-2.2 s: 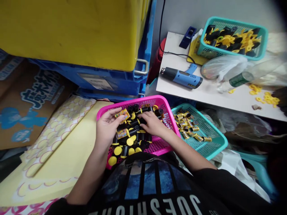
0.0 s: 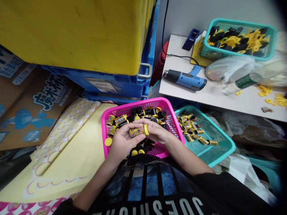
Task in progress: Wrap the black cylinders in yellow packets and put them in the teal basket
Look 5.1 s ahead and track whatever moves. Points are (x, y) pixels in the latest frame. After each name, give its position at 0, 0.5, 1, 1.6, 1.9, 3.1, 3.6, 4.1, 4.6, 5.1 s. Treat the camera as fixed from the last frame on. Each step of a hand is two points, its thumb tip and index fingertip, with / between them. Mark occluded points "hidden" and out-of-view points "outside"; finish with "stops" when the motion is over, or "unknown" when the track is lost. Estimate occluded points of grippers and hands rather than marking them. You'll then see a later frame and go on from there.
yellow printed packet sleeve: (136, 131) (136, 135) (106, 121) hidden hidden hidden hidden hidden hidden hidden
black cylinder with yellow cap: (140, 130) (140, 134) (109, 119) hidden hidden hidden hidden hidden hidden hidden
cylinder in yellow wrapper: (126, 136) (126, 136) (126, 136) (126, 136) (168, 132) hidden hidden hidden hidden hidden
cylinder in yellow wrapper: (121, 120) (121, 120) (121, 120) (151, 112) hidden hidden hidden hidden hidden hidden
cylinder in yellow wrapper: (110, 121) (110, 121) (110, 121) (110, 121) (110, 121) (129, 114) hidden hidden hidden hidden
yellow printed packet sleeve: hidden hidden hidden hidden hidden hidden hidden (171, 119) (170, 122) (160, 115)
left hand: (145, 134)/(142, 127) (145, 139)/(142, 131) (110, 121)/(109, 114) (107, 143)/(106, 138) (169, 139)/(164, 126) (133, 119)/(133, 110) (118, 133)/(117, 130) (125, 126)/(122, 119) (164, 128)/(165, 119) (159, 120)/(154, 110)
right hand: (147, 129)/(134, 123) (145, 134)/(137, 128) (150, 125)/(149, 123) (152, 118)/(150, 110) (228, 126)/(228, 119) (187, 119)/(195, 100) (181, 123)/(178, 117) (171, 123)/(170, 122) (171, 126)/(167, 122) (159, 122)/(162, 125)

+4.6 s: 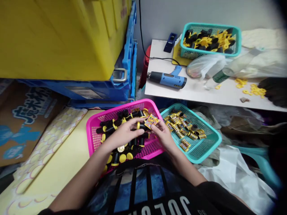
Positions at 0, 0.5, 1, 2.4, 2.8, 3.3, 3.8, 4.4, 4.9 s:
yellow printed packet sleeve: (151, 122) (140, 116) (117, 118) (118, 124) (120, 126) (120, 129) (122, 126) hidden hidden
left hand: (144, 128)/(146, 119) (138, 121)/(134, 112) (119, 118)/(117, 112) (124, 129)/(123, 120) (126, 129)/(125, 122) (130, 133)/(127, 125) (127, 124)/(128, 123) (129, 133)/(130, 127) (126, 132)/(128, 127)
right hand: (152, 125)/(150, 122) (139, 123)/(143, 125) (139, 130)/(143, 132) (126, 127)/(126, 121) (128, 122)/(122, 120) (130, 126)/(122, 122) (135, 118)/(125, 117) (153, 123)/(150, 122) (148, 129)/(144, 129)

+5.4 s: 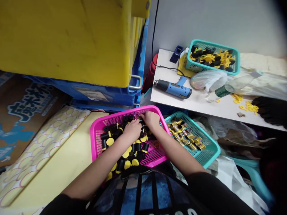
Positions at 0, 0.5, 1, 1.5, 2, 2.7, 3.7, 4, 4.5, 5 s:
yellow printed packet sleeve: hidden (137, 121) (132, 121) (120, 128) (123, 130) (126, 133) (132, 134) (132, 134) (131, 137) (132, 139)
black cylinder with yellow cap: hidden hidden hidden hidden (139, 133) (148, 131) (146, 128) (142, 131) (136, 135) (138, 138)
left hand: (141, 126)/(141, 129) (137, 122)/(135, 113) (133, 125)/(129, 116) (117, 125)/(117, 122) (120, 128)/(120, 126) (123, 129)/(123, 127) (127, 132)/(128, 128) (125, 132)/(127, 128) (137, 140)/(135, 132) (140, 140)/(137, 133)
right hand: (141, 115)/(146, 117) (138, 124)/(142, 123) (133, 124)/(140, 129) (137, 138)/(134, 137) (139, 128)/(132, 123) (145, 122)/(140, 129) (151, 129)/(148, 121) (145, 135)/(146, 127) (143, 131)/(135, 128) (147, 130)/(135, 130)

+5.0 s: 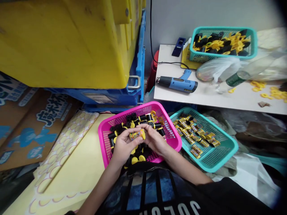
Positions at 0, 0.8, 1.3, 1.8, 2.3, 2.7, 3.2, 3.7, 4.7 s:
yellow printed packet sleeve: hidden hidden hidden hidden hidden hidden (147, 132) (140, 128) (126, 132)
left hand: (142, 137)/(139, 130) (106, 140)/(96, 131) (108, 134)/(109, 126) (144, 136)/(145, 136) (150, 124)/(144, 118) (143, 130)/(139, 121) (141, 132)/(140, 125) (140, 133)/(136, 121) (124, 132)/(127, 128)
right hand: (147, 127)/(137, 128) (153, 117)/(152, 117) (148, 140)/(148, 135) (149, 123)/(147, 120) (151, 120)/(152, 122) (156, 127)/(155, 127) (150, 134)/(144, 135) (135, 131)/(142, 133) (139, 128)/(138, 122)

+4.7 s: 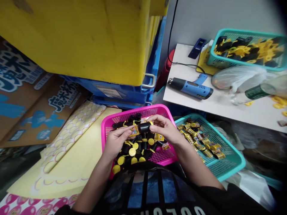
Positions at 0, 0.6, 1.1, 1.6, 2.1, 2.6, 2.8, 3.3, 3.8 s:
yellow printed packet sleeve: (134, 130) (139, 133) (143, 136) (192, 130) hidden hidden hidden hidden hidden
black cylinder with yellow cap: (145, 127) (145, 132) (148, 135) (196, 129) hidden hidden hidden hidden hidden
left hand: (132, 130)/(134, 126) (146, 135)/(144, 128) (152, 139)/(148, 132) (162, 139)/(165, 125) (141, 138)/(143, 136) (146, 132)/(148, 127) (146, 134)/(146, 132) (143, 130)/(144, 129) (156, 135)/(153, 126)
right hand: (149, 128)/(148, 122) (150, 130)/(144, 126) (155, 134)/(147, 129) (198, 130)/(194, 127) (153, 128)/(155, 127) (150, 119)/(150, 120) (149, 121)/(147, 122) (152, 132)/(153, 133) (159, 129)/(158, 132)

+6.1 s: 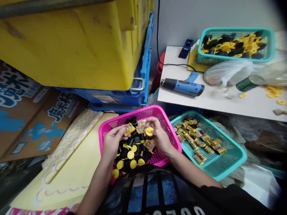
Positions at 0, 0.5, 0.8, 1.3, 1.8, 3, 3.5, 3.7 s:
yellow printed packet sleeve: (129, 128) (125, 125) (128, 127) (134, 130) (136, 131) (136, 137) (146, 141) (144, 141)
black cylinder with yellow cap: (149, 132) (151, 136) (149, 137) (149, 130) (147, 124) (140, 135) (150, 140) (147, 141)
left hand: (127, 127)/(126, 126) (121, 124)/(121, 123) (125, 126)/(125, 125) (130, 129)/(131, 127) (131, 132)/(133, 128) (144, 138)/(141, 131) (154, 146)/(152, 135) (153, 146)/(150, 137)
right hand: (151, 133)/(147, 121) (146, 126)/(143, 126) (145, 129)/(143, 120) (152, 124)/(143, 122) (151, 124)/(149, 118) (144, 131)/(139, 130) (155, 135)/(146, 133) (151, 137)/(144, 135)

